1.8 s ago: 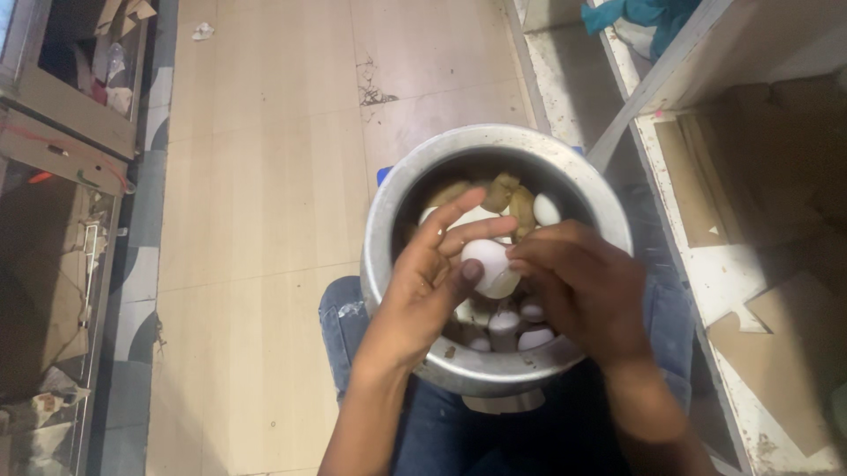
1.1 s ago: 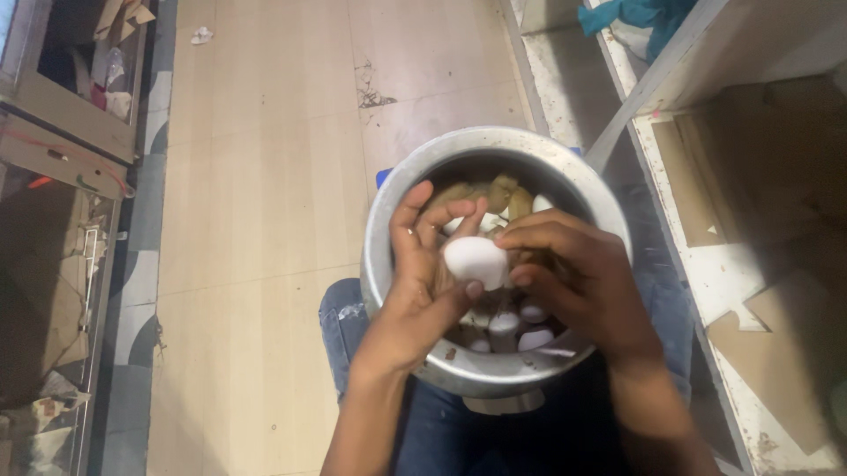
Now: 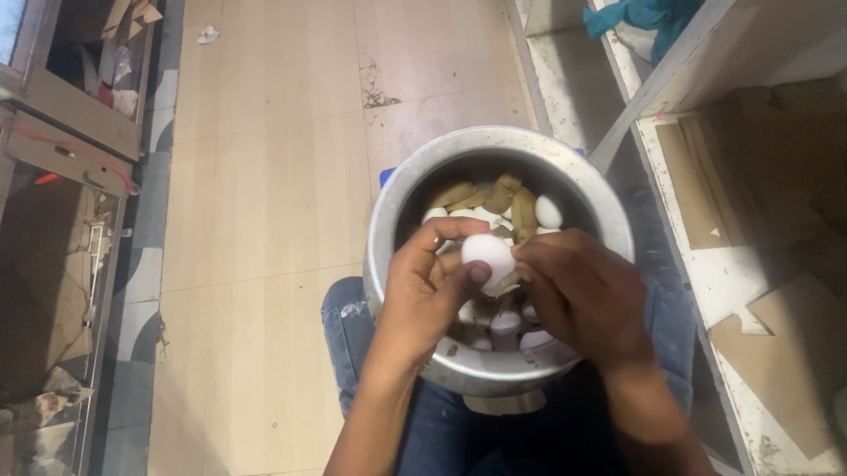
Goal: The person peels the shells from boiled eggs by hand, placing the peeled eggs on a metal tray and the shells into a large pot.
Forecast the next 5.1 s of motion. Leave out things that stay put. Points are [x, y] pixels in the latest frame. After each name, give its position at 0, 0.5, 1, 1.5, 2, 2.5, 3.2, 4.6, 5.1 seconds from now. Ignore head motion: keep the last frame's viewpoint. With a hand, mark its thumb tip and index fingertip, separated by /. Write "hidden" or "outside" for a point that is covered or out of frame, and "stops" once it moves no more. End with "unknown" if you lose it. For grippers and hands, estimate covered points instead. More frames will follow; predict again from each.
left hand: [490, 266]/[485, 230] [491, 267]/[490, 237] [497, 271]/[477, 234] [506, 280]/[487, 239] [505, 276]/[474, 245] [500, 274]/[483, 240] [504, 272]/[493, 240] [476, 240]/[479, 219] [468, 235]/[488, 218]
right hand: [521, 260]/[522, 252] [507, 272]/[510, 256] [520, 257]/[524, 234] [509, 260]/[512, 248] [497, 277]/[497, 249] [521, 245]/[519, 237] [501, 268]/[509, 259] [509, 256]/[508, 240] [503, 263]/[501, 239]

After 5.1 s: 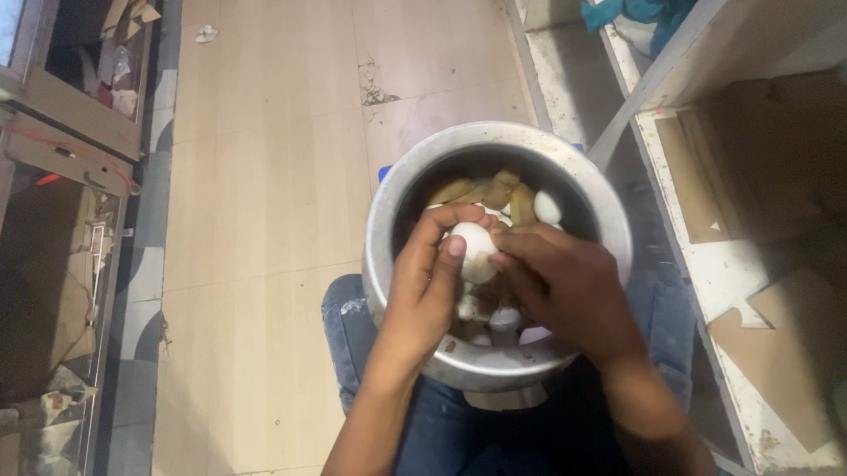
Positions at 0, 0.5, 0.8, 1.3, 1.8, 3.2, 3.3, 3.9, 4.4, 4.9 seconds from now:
boiled egg: [474, 253] [462, 243] [470, 245] [474, 263] [478, 267] [488, 256] [481, 247] [486, 257] [464, 262] [461, 267]
left hand: [462, 234]/[482, 216] [432, 223]/[458, 203] [481, 252]/[482, 210] [487, 253]/[496, 215] [494, 264]/[499, 222] [506, 278]/[476, 218] [499, 265]/[475, 215] [493, 271]/[489, 220] [485, 256]/[462, 202] [470, 256]/[456, 202]
right hand: [499, 261]/[495, 237] [522, 246]/[501, 228] [495, 259]/[502, 233] [500, 256]/[494, 238] [499, 266]/[495, 243] [511, 241]/[516, 233] [514, 239]/[510, 222] [514, 238]/[511, 230] [489, 272]/[484, 242] [509, 242]/[506, 231]

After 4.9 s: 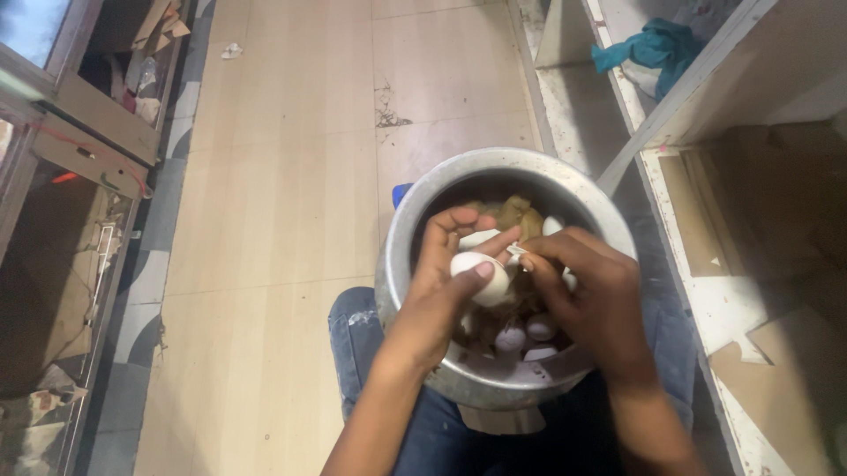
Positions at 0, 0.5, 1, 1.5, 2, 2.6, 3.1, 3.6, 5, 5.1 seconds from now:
boiled egg: [479, 278] [507, 263] [517, 267] [516, 259] [522, 263] [527, 261] [530, 264] [540, 264] [526, 267] [528, 264]
left hand: [489, 267]/[478, 216] [503, 273]/[508, 235] [492, 264]/[497, 239] [480, 264]/[488, 236] [496, 274]/[502, 248] [504, 269]/[503, 255] [495, 270]/[505, 249] [488, 268]/[492, 240] [491, 269]/[500, 224] [507, 279]/[518, 236]
right hand: [527, 257]/[524, 246] [496, 295]/[502, 240] [514, 286]/[531, 244] [516, 280]/[528, 237] [531, 271]/[528, 235] [551, 256]/[522, 238] [535, 276]/[521, 242] [539, 279]/[528, 245] [521, 290]/[522, 245] [523, 286]/[531, 234]

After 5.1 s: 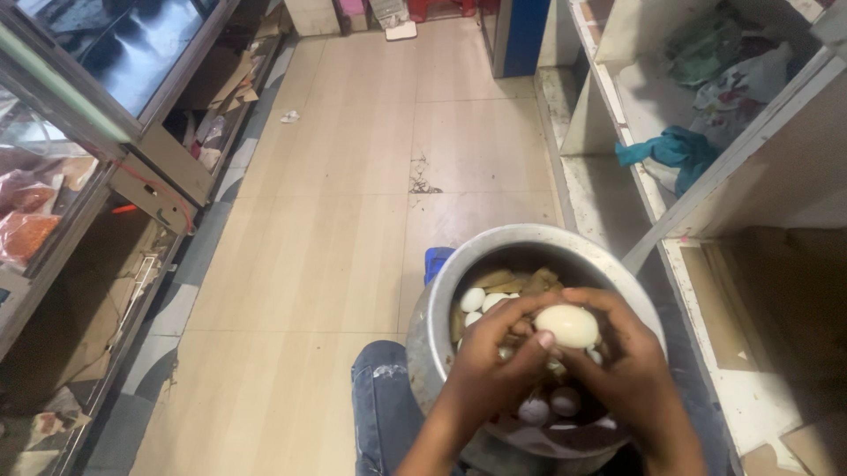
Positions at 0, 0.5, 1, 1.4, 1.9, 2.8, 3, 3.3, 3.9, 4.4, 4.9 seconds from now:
boiled egg: [566, 327] [532, 312] [566, 343] [571, 335] [587, 323] outside hidden hidden hidden hidden hidden
boiled egg: [472, 300] [472, 300] [472, 300] [472, 300] [472, 300] hidden hidden hidden hidden hidden [512, 381]
left hand: [547, 339]/[556, 300] [529, 315]/[541, 305] [550, 332]/[558, 346] [564, 353]/[562, 323] [530, 320]/[529, 317] [499, 319]/[500, 310] [514, 318]/[516, 304] [484, 304]/[490, 290] [468, 295]/[474, 285] [468, 300]/[476, 291] [461, 299]/[470, 292]
right hand: [557, 348]/[566, 299] [561, 342]/[567, 297] [548, 374]/[559, 296] [561, 362]/[570, 315] [574, 340]/[582, 303] unknown

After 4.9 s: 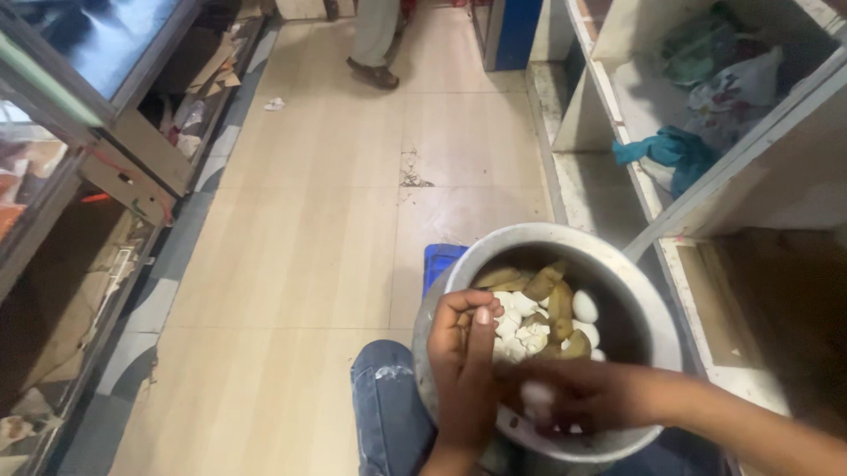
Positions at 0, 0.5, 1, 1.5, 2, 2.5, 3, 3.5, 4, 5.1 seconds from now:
boiled egg: [537, 398] [562, 392] [573, 335] [564, 324] [568, 334] [562, 327] [557, 324] [557, 327] [558, 334] [543, 327]
left hand: [484, 311]/[492, 304] [491, 310]/[497, 302] [540, 322]/[542, 297] [574, 350]/[558, 297] [573, 360]/[560, 306] [567, 354]/[554, 303] [560, 352]/[548, 302] [567, 356]/[543, 309] [575, 369]/[559, 308] [552, 340]/[546, 295]
right hand: [545, 422]/[495, 373] [556, 422]/[529, 372] [566, 363]/[554, 315] [581, 325]/[580, 305] [589, 322]/[594, 315] [579, 335]/[584, 327] [577, 341]/[580, 319] [581, 341]/[590, 330] [576, 349]/[581, 342] [573, 354]/[577, 345]

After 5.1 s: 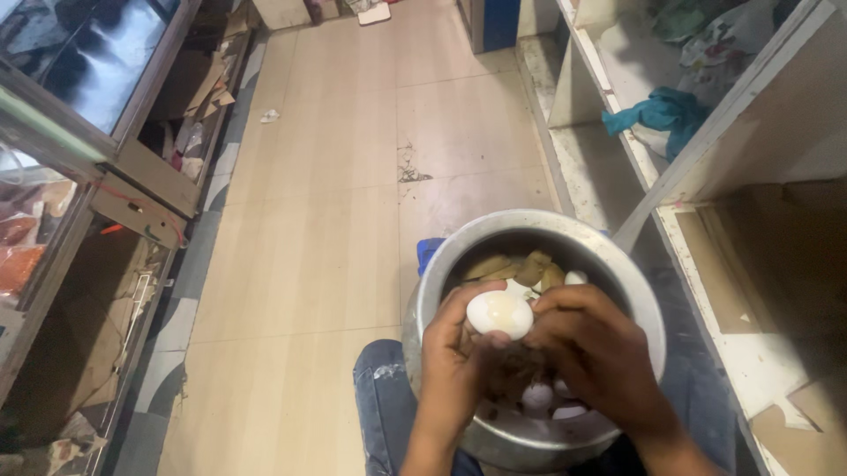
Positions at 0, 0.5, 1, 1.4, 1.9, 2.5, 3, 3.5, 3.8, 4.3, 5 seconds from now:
boiled egg: [499, 315] [513, 317] [510, 315] [510, 317] [507, 317] [514, 324] [505, 310] [510, 312] [510, 313] [511, 314] [508, 304]
left hand: [511, 327]/[504, 282] [513, 325]/[516, 282] [482, 310]/[507, 271] [488, 308]/[513, 278] [476, 305]/[508, 270] [481, 309]/[522, 282] [475, 302]/[506, 275] [493, 306]/[509, 282] [500, 318]/[500, 287] [510, 323]/[498, 290] [483, 299]/[504, 282]
right hand: [537, 339]/[537, 329] [541, 336]/[540, 331] [534, 342]/[526, 313] [533, 338]/[537, 333] [539, 339]/[546, 325] [523, 362]/[542, 347] [534, 345]/[535, 332] [538, 337]/[538, 333] [533, 344]/[541, 318] [546, 334]/[547, 327] [539, 329]/[546, 318]

